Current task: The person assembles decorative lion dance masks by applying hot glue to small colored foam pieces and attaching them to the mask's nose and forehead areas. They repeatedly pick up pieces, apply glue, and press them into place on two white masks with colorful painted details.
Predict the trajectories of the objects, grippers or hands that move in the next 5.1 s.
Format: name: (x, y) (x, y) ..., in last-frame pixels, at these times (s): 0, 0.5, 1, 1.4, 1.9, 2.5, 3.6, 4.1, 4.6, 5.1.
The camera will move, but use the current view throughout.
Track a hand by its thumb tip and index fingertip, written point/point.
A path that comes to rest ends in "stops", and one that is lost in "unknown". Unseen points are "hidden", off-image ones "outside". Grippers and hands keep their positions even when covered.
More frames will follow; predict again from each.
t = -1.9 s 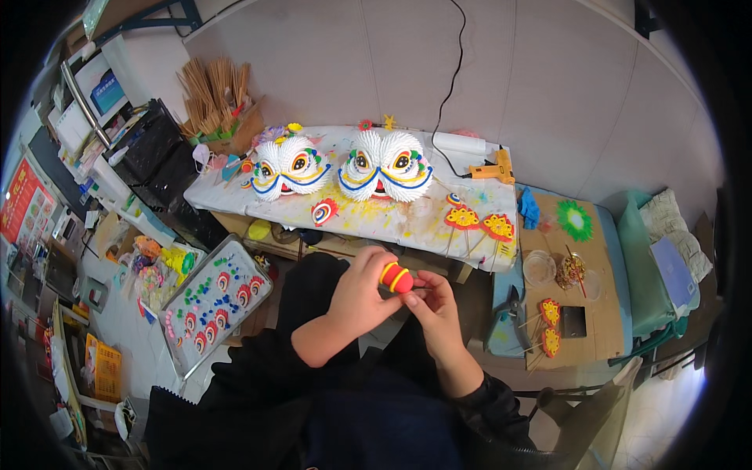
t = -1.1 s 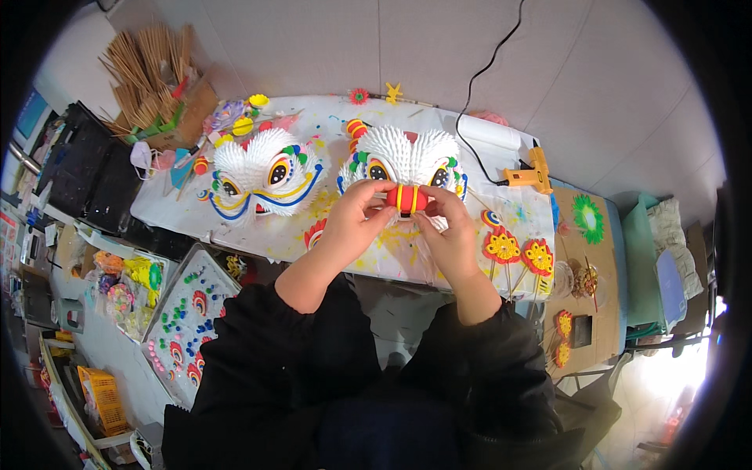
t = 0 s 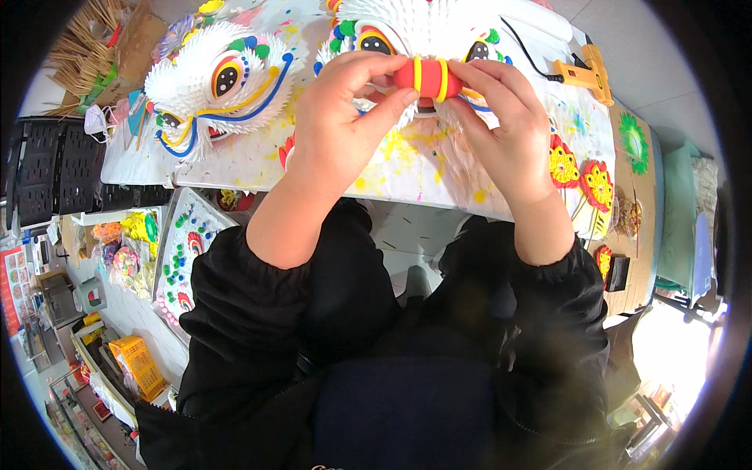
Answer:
red foam nose with yellow stripes: (429, 79) (429, 75) (431, 70) (429, 72) (422, 77) (381, 76) (451, 106) (443, 117) (442, 111) (450, 111)
yellow hot glue gun: (592, 74) (592, 74) (592, 74) (592, 74) (592, 74) (590, 72) (687, 280) (659, 259) (647, 248) (647, 277)
left hand: (412, 97)/(404, 63) (412, 94)/(406, 60) (419, 91)/(412, 53) (418, 91)/(425, 57) (408, 97)/(419, 57) (387, 106)/(367, 54) (447, 175)/(433, 38) (437, 178)/(438, 55) (437, 181)/(426, 45) (441, 182)/(436, 48)
right hand: (456, 102)/(453, 66) (453, 95)/(453, 63) (456, 94)/(455, 59) (480, 94)/(488, 55) (603, 102)/(600, 112) (575, 66)/(575, 82) (613, 273)/(633, 236) (595, 255)/(611, 239) (593, 256)/(611, 229) (591, 277)/(606, 246)

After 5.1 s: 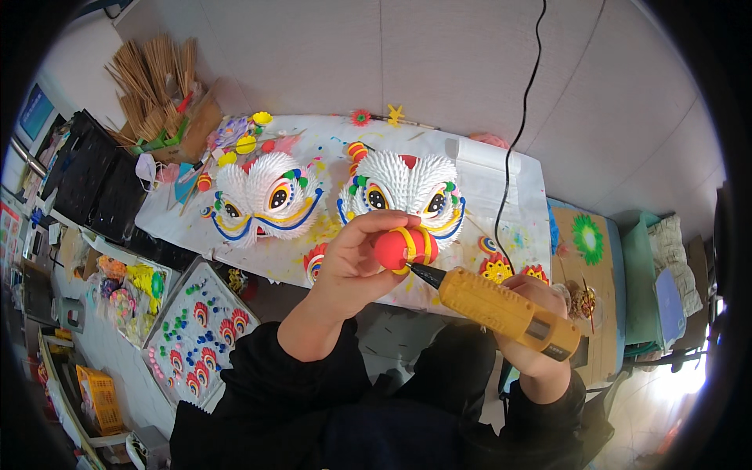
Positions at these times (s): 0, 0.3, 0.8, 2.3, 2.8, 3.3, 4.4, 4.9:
red foam nose with yellow stripes: (405, 248) (403, 247) (397, 245) (403, 244) (397, 241) (357, 220) (409, 224) (406, 220)
yellow hot glue gun: (503, 309) (501, 306) (521, 293) (499, 307) (505, 305) (589, 190) (528, 214) (528, 214)
left hand: (401, 282)/(400, 222) (401, 280)/(397, 222) (397, 280)/(389, 217) (402, 276)/(394, 218) (399, 271)/(388, 213) (361, 244)/(347, 197) (400, 235)/(409, 208) (398, 231)/(406, 208)
right hand: (494, 329)/(498, 308) (495, 325)/(502, 308) (508, 315)/(513, 300) (493, 325)/(497, 307) (498, 322)/(505, 304) (580, 197)/(578, 191) (419, 243)/(422, 210) (419, 234)/(417, 211)

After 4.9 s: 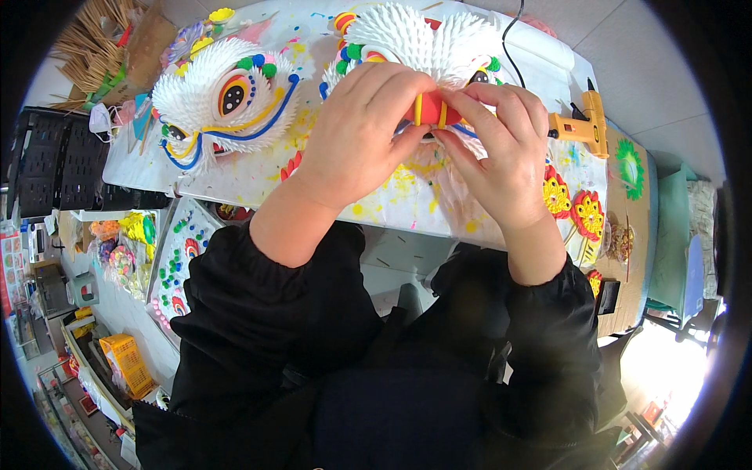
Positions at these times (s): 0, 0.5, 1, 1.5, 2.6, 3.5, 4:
red foam nose with yellow stripes: (431, 109) (432, 106) (431, 100) (438, 99) (435, 97) (448, 126) (467, 146)
larger white lion dance mask: (423, 66) (423, 66) (423, 66) (422, 73) (415, 79) (418, 98) (427, 118)
left hand: (417, 126)/(432, 88) (415, 123)/(424, 90) (409, 106)/(406, 62) outside/(445, 17) (493, 7)/(462, 28) (475, 5)/(435, 42) (438, 7)/(415, 47)
right hand: (451, 131)/(450, 94) (447, 128)/(447, 94) (446, 127)/(438, 90) (446, 119)/(437, 88) (448, 119)/(439, 82) (412, 135)/(471, 115) (500, 108)/(545, 72)

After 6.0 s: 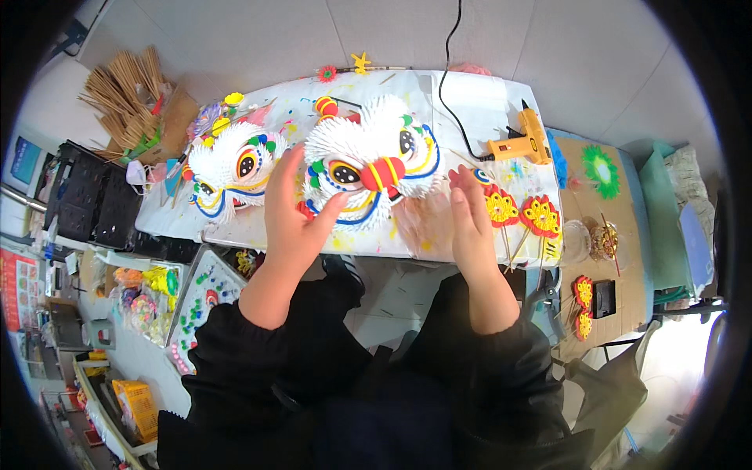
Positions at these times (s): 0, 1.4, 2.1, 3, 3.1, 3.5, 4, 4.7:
red foam nose with yellow stripes: (383, 174) (383, 174) (383, 174) (360, 165) (360, 165) (361, 166) (360, 166) (370, 182)
larger white lion dance mask: (371, 156) (356, 162) (360, 146) stops
red feather-shaped foam piece with colored rings: (305, 210) (301, 227) (273, 220) (274, 228) stops
left hand: (343, 195)/(305, 149) (303, 242)/(283, 218) (306, 246)/(294, 225) (362, 184)/(358, 153) (363, 183)/(359, 151) (365, 186)/(356, 150) (362, 187)/(347, 153) (361, 112)/(355, 108)
right hand: (455, 186)/(460, 164) (433, 192)/(408, 197) (390, 243)/(385, 229) (401, 267)/(396, 245) (400, 268)/(395, 245) (396, 272)/(391, 248) (401, 243)/(406, 213) (383, 210)/(391, 167)

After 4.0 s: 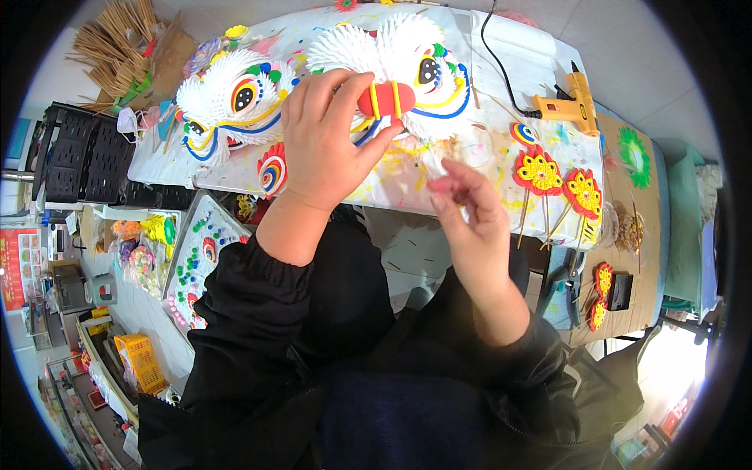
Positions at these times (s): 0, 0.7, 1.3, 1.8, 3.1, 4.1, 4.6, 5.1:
red foam nose with yellow stripes: (387, 100) (398, 121) (398, 126) (393, 118) (390, 91) stops
larger white lion dance mask: (388, 74) (385, 81) (375, 52) (389, 74) (405, 81) (383, 79) stops
left hand: (387, 126)/(372, 81) (392, 36)/(382, 34) (372, 115)/(382, 11) (376, 112)/(400, 18) (407, 116)/(407, 3) (353, 108)/(398, 4) (360, 114)/outside (363, 106)/outside
right hand: (431, 199)/(439, 164) (412, 157)/(429, 105) (411, 160)/(417, 117) (413, 140)/(411, 98) (354, 295)/(350, 255) (406, 116)/(426, 72) (404, 113)/(414, 76) (408, 112)/(417, 76)

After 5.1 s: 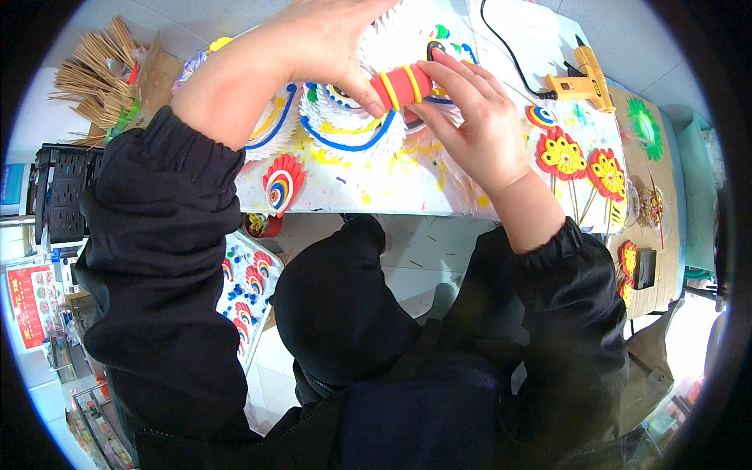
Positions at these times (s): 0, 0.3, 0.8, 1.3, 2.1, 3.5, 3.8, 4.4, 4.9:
left hand: (369, 105)/outside (372, 107)/outside (375, 111)/outside (367, 109)/outside (350, 122)/(393, 1) (375, 145)/(367, 93) (385, 154)/(370, 89) (378, 140)/(345, 90) (354, 129)/(324, 92)
right hand: (419, 107)/(424, 66) (429, 108)/(437, 69) (417, 133)/(411, 113) (423, 145)/(418, 132) (457, 316)/(453, 305) (388, 111)/(422, 72) (394, 114)/(422, 69) (468, 90)/(474, 63) (456, 102)/(451, 79)

